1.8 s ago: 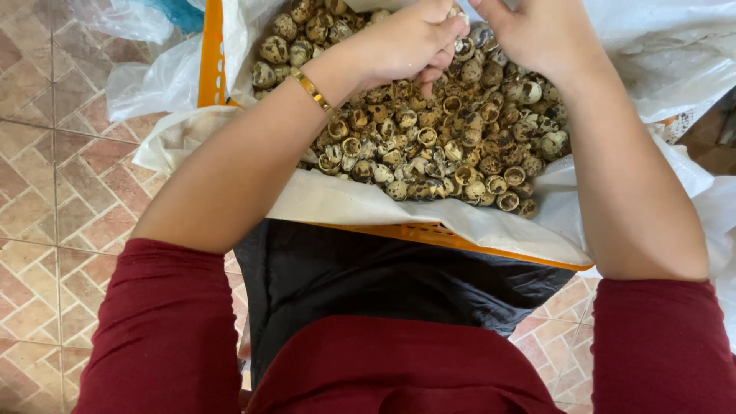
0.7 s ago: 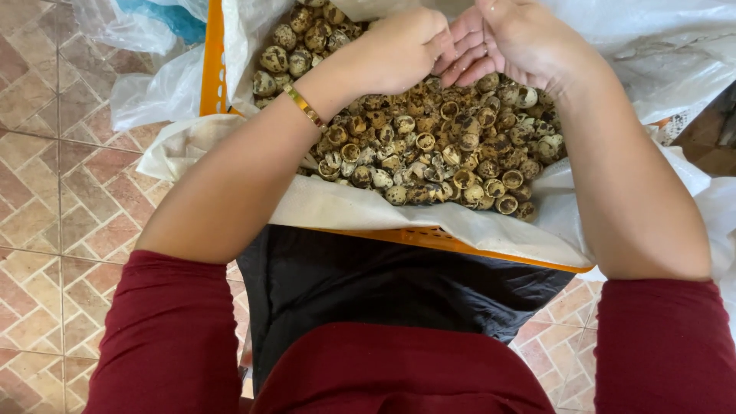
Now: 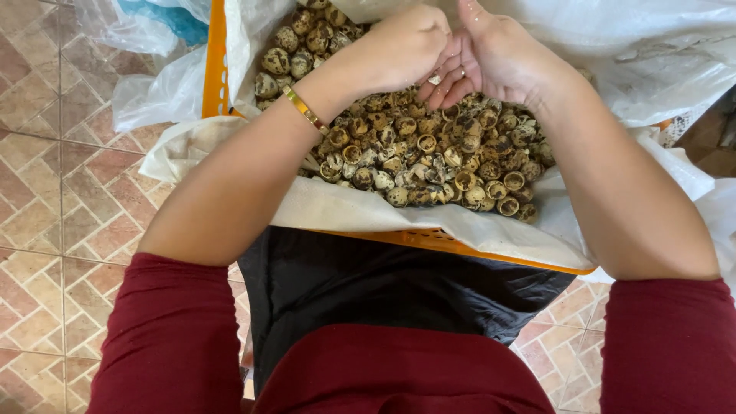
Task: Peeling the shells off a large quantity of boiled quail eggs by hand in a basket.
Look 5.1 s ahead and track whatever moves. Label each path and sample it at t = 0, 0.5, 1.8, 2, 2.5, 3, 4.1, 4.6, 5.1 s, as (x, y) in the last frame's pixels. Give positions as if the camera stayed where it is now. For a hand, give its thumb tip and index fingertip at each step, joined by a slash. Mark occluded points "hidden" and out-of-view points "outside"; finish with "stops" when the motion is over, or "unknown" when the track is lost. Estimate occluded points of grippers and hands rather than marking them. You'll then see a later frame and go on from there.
clump of crushed quail eggshell bits: hidden hidden hidden hidden hidden (443, 64) (444, 57) (438, 36) (432, 39)
left hand: (443, 32)/(434, 67) (457, 44)/(428, 84) (467, 37)/(426, 78) (455, 39)/(424, 70) (451, 40)/(425, 69) (471, 39)/(427, 76) (457, 26)/(444, 28) outside/(453, 17) (444, 1)/(479, 75)
right hand: outside/(419, 79) outside/(416, 77) outside/(406, 63) outside/(404, 63) outside/(410, 52) (430, 45)/(410, 53) outside/(409, 21) (435, 36)/(428, 51) (446, 11)/(470, 57)

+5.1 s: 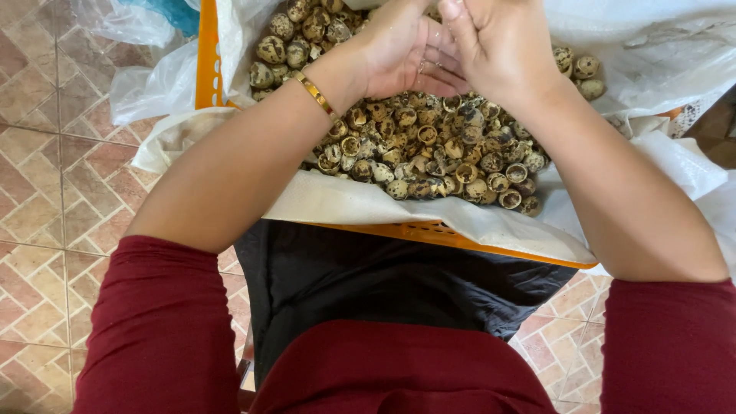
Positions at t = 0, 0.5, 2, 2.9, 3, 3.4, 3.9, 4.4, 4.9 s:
clump of crushed quail eggshell bits: (432, 27) (425, 31) (418, 50) hidden hidden hidden hidden hidden hidden
left hand: outside/(481, 65) outside/(463, 18) outside/(468, 29) (436, 6)/(453, 21) outside/(445, 25) (426, 5)/(441, 30) (425, 3)/(415, 36) (414, 66)/(406, 71) (408, 67)/(403, 62)
right hand: outside/(472, 47) (462, 16)/(418, 15) (436, 36)/(466, 57) (443, 89)/(430, 58) (439, 93)/(430, 65) (437, 75)/(424, 48) (431, 84)/(439, 81) (456, 77)/(420, 61) (439, 118)/(424, 74)

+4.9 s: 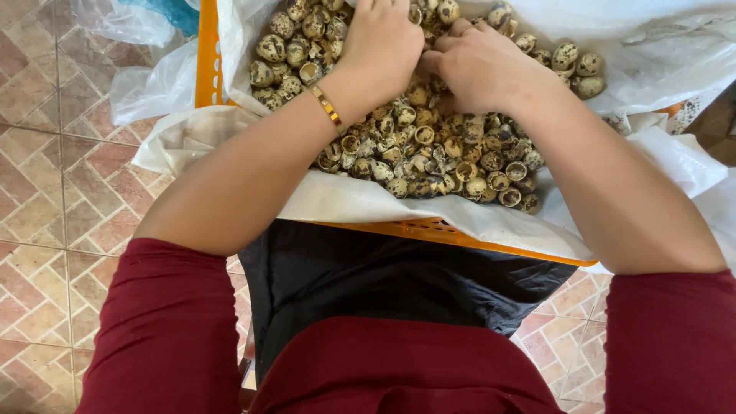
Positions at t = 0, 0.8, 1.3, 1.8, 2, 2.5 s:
left hand: (408, 62)/(403, 57) (436, 2)/(440, 5) outside/(447, 7) outside/(421, 2) outside/(403, 11) outside/(409, 3)
right hand: (439, 113)/(424, 69) (443, 62)/(435, 50) unknown

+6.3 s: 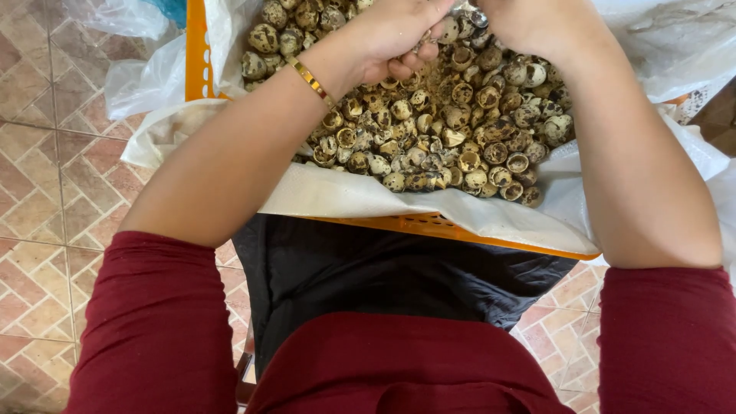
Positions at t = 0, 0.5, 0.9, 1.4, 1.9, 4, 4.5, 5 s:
clump of crushed quail eggshell bits: hidden (430, 18) (445, 13) (417, 17) hidden (443, 12) (448, 22) (453, 33)
left hand: outside/(434, 40) outside/(444, 28) outside/(462, 19) outside/(436, 8) outside/(427, 4) outside/(484, 1) outside/(440, 25) (461, 14)/(467, 38)

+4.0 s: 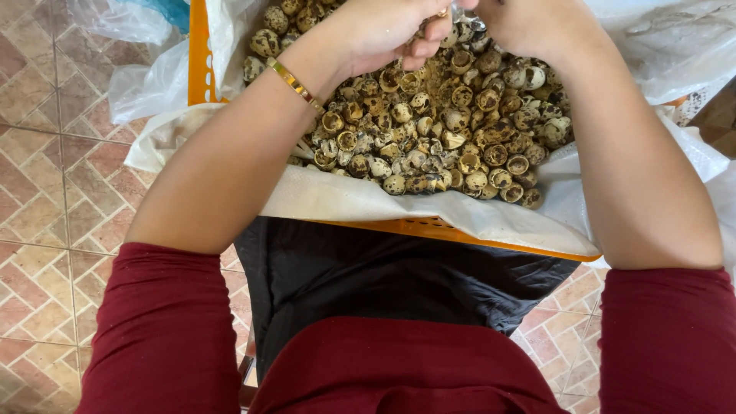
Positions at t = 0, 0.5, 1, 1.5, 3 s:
clump of crushed quail eggshell bits: (442, 14) (446, 24) (451, 34) outside hidden
handful of speckled quail eggshells: hidden (465, 15) (477, 19) outside outside
left hand: outside/(482, 2) outside/(438, 27) (459, 15)/(466, 39) outside/(430, 36) outside/(458, 30)

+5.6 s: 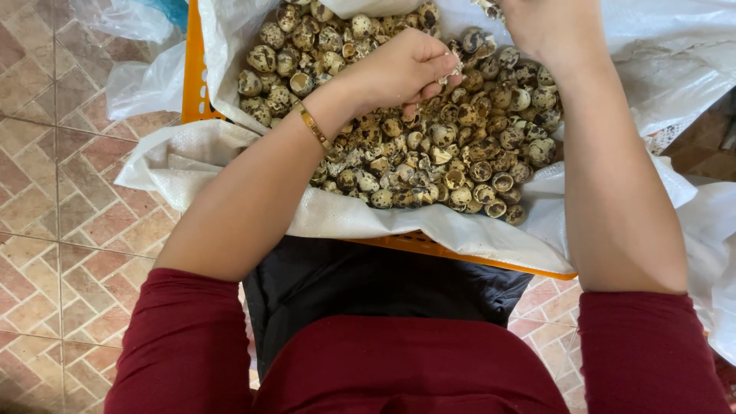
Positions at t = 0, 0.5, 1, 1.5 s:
clump of crushed quail eggshell bits: (450, 68) (447, 83) (444, 82) (456, 76)
left hand: (460, 60)/(435, 86) (468, 68)/(444, 103) (454, 64)/(467, 80) (461, 70)/(454, 97)
right hand: outside/(504, 4) (484, 40)/(494, 55) (482, 40)/(493, 57) (476, 37)/(489, 56)

